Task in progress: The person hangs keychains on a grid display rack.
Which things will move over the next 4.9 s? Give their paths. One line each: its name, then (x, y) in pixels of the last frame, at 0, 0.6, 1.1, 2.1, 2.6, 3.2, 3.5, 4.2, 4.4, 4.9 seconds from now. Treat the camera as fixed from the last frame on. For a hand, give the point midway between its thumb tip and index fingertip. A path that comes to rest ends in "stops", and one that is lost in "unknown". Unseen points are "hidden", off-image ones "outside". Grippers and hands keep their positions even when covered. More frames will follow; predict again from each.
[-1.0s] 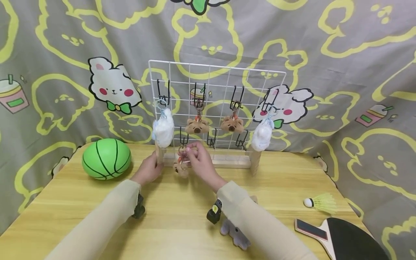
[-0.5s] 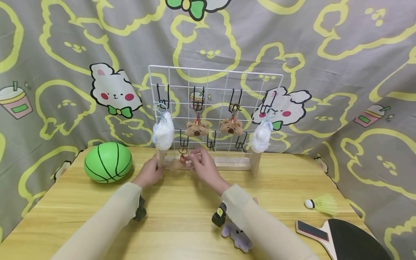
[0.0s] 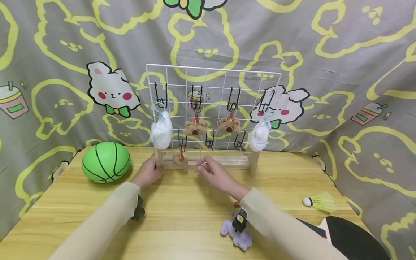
purple bunny plush keychain: (239, 236) (239, 236) (238, 232) (237, 231) (237, 231) (236, 228) (233, 223) (216, 188) (212, 179) (207, 172)
right hand: (197, 168) (223, 203) (237, 217) (235, 216) (234, 213) (232, 202) (228, 197) (219, 162) (217, 154) (214, 150)

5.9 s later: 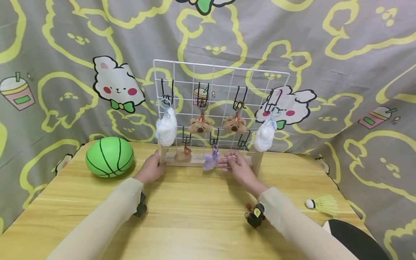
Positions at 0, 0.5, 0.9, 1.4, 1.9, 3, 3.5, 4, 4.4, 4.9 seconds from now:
brown capybara plush keychain: (252, 214) (252, 214) (252, 214) (258, 214) (258, 214) (264, 219) (264, 225) (262, 225) (259, 218) (251, 210)
right hand: (227, 157) (238, 180) (243, 208) (252, 217) (249, 217) (252, 211) (253, 215) (252, 212) (252, 203) (252, 191)

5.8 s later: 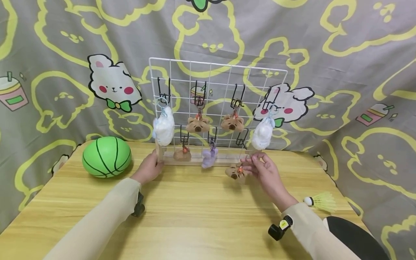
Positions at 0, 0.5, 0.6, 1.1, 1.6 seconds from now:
brown capybara plush keychain: (237, 173) (233, 163) (232, 162) (235, 162) (237, 160)
right hand: (252, 158) (248, 150) (247, 150) (247, 150) (250, 154)

